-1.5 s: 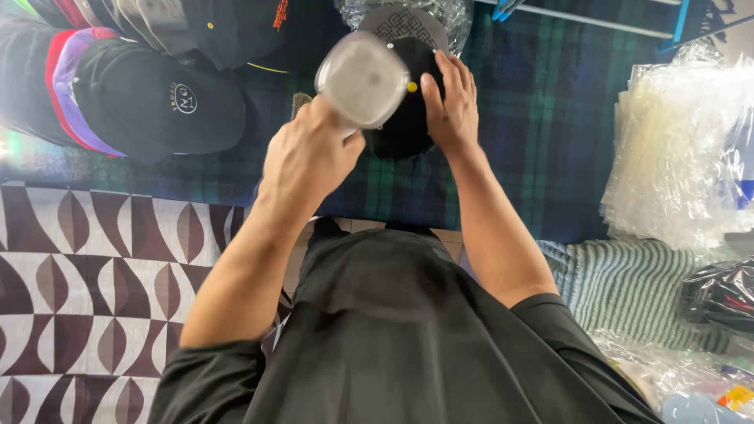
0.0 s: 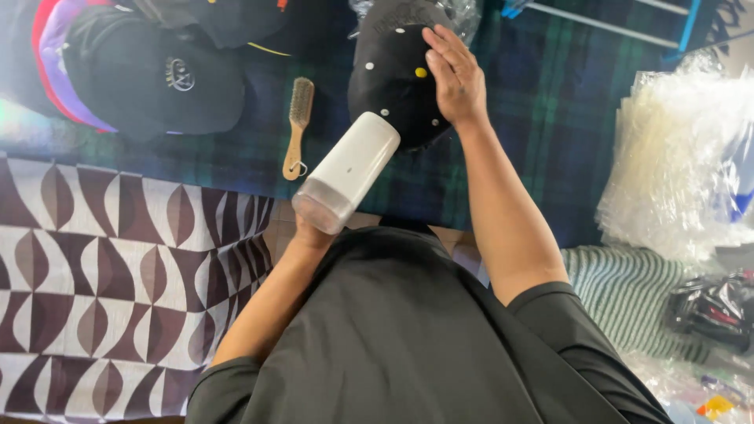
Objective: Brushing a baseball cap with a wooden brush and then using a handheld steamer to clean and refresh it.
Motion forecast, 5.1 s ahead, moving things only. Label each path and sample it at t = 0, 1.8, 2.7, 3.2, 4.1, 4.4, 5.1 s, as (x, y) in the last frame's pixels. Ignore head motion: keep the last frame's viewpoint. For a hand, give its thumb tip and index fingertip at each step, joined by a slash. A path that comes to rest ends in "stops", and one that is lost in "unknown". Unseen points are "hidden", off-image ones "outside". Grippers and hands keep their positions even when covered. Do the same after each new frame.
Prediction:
white handheld steamer: (348, 172) (327, 117) (437, 137) (354, 178) (305, 141) (326, 160) (349, 87)
left hand: (357, 188)/(330, 165) (344, 154)/(314, 120) (402, 165)/(384, 145) (329, 179)/(324, 174) (320, 159)/(306, 141) (340, 182)/(332, 173) (344, 129)/(317, 89)

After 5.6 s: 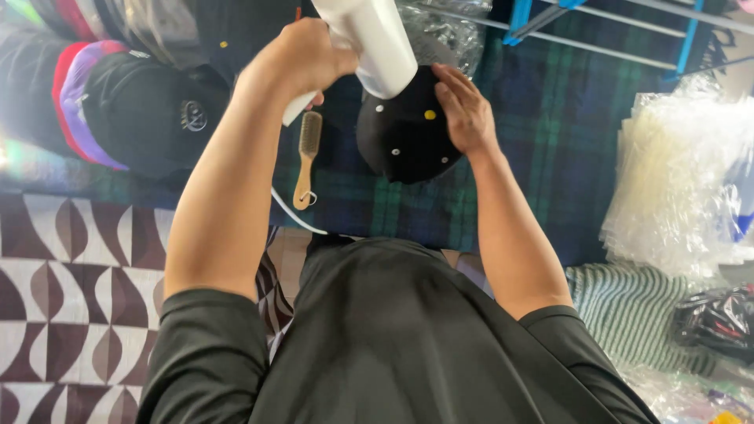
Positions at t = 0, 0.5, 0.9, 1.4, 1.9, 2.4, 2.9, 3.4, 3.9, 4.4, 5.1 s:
white handheld steamer: (370, 42) (310, 148) (338, 177) (465, 168) (466, 153) (450, 155) (430, 222) (429, 205) (503, 180) (468, 207) (464, 215)
left hand: (345, 65)/(333, 60) (319, 177)/(316, 182) (364, 194)/(358, 200) (457, 237)/(446, 189) (358, 137)/(362, 123) (379, 98)/(379, 74) stops
right hand: (439, 85)/(433, 67) (440, 83)/(435, 66) (478, 134)/(471, 124) (443, 215)/(456, 185) (455, 197)/(474, 180) (444, 198)/(465, 175) (428, 238)/(453, 217) (430, 245)/(458, 215) (479, 201)/(479, 202) (441, 225)/(435, 231) (441, 232)/(432, 238)

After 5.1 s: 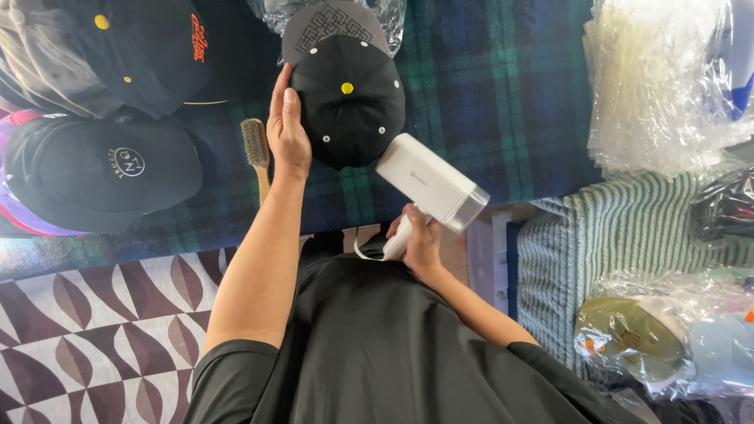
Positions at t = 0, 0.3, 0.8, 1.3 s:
white handheld steamer: (430, 184) (466, 109) (456, 120) (430, 42)
right hand: (410, 208)/(405, 216) (448, 142)/(448, 153) (451, 157)/(452, 139) (427, 92)/(441, 57)

